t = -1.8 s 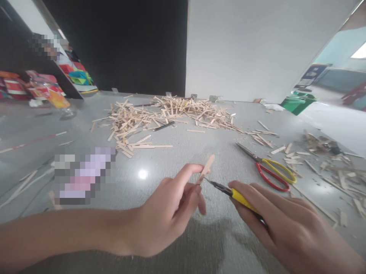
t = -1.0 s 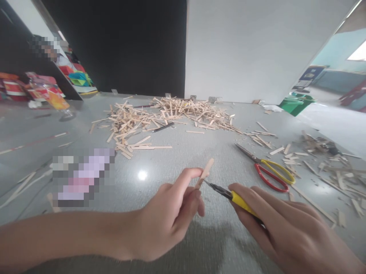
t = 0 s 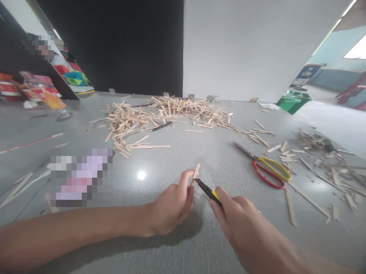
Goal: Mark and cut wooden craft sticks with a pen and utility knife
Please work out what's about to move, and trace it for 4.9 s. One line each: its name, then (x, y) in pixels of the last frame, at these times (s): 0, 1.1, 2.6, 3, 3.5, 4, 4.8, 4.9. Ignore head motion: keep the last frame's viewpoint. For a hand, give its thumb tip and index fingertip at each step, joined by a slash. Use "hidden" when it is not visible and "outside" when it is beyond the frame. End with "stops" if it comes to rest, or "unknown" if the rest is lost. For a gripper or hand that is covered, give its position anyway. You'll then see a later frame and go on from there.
yellow and black utility knife: (218, 199) (233, 220) (250, 199) (247, 184) (243, 192) (241, 190) (252, 176) (250, 171)
wooden craft stick: (194, 177) (196, 175) (202, 173) (205, 172) (208, 181) (206, 184) (210, 183) (210, 182)
left hand: (197, 186)/(198, 179) (195, 182)/(197, 175) (204, 179)/(210, 178) (205, 178)/(211, 182) (197, 185)/(209, 182) (196, 183)/(200, 191) (205, 184)/(210, 182) (204, 186)/(213, 182)
right hand: (220, 203)/(217, 211) (209, 196)/(216, 211) (222, 193)/(250, 217) (222, 170)/(235, 192) (212, 181)/(240, 205) (213, 180)/(228, 202) (224, 177)/(223, 181) (225, 176)/(222, 175)

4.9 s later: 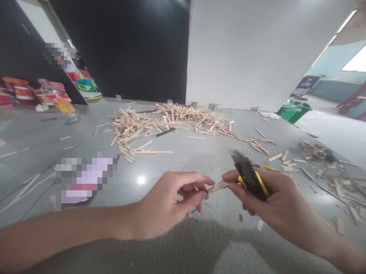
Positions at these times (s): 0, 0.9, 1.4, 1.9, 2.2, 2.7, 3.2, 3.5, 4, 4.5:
yellow and black utility knife: (252, 179) (250, 188) (230, 195) (230, 195) (230, 195) (230, 195) (230, 195) (230, 195) (230, 195) (224, 191)
wooden craft stick: (213, 189) (210, 190) (197, 189) (196, 197) hidden hidden hidden (191, 200) (191, 200) (194, 198)
left hand: (208, 192)/(216, 189) (201, 192)/(203, 195) (193, 185)/(190, 193) (198, 189)/(197, 187) (259, 251)/(240, 186) (222, 225)/(234, 228) (227, 151)/(236, 149) (205, 111)/(218, 120) (211, 117)/(221, 138) (189, 202)/(191, 202)
right hand: (228, 183)/(225, 182) (226, 187)/(220, 191) (225, 173)/(215, 168) (261, 146)/(216, 145) (244, 160)/(208, 184) (241, 174)/(201, 205) (201, 204)/(198, 156) (227, 130)/(224, 115) (210, 147)/(197, 132) (222, 184)/(218, 181)

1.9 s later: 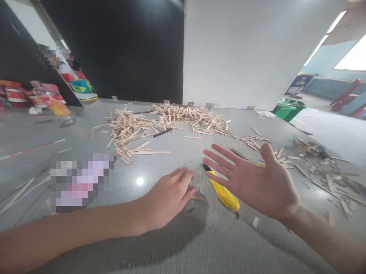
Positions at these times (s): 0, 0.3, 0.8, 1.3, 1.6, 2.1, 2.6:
left hand: (194, 188)/(194, 187) (253, 247)/(235, 184) (218, 223)/(230, 226) (221, 151)/(232, 148) (199, 112)/(214, 120) (205, 117)/(216, 138) (186, 202)/(189, 202)
right hand: (254, 145)/(212, 145) (238, 159)/(203, 184) (235, 173)/(196, 204) (196, 204)/(193, 156) (222, 129)/(219, 115) (206, 147)/(193, 132) (218, 183)/(215, 180)

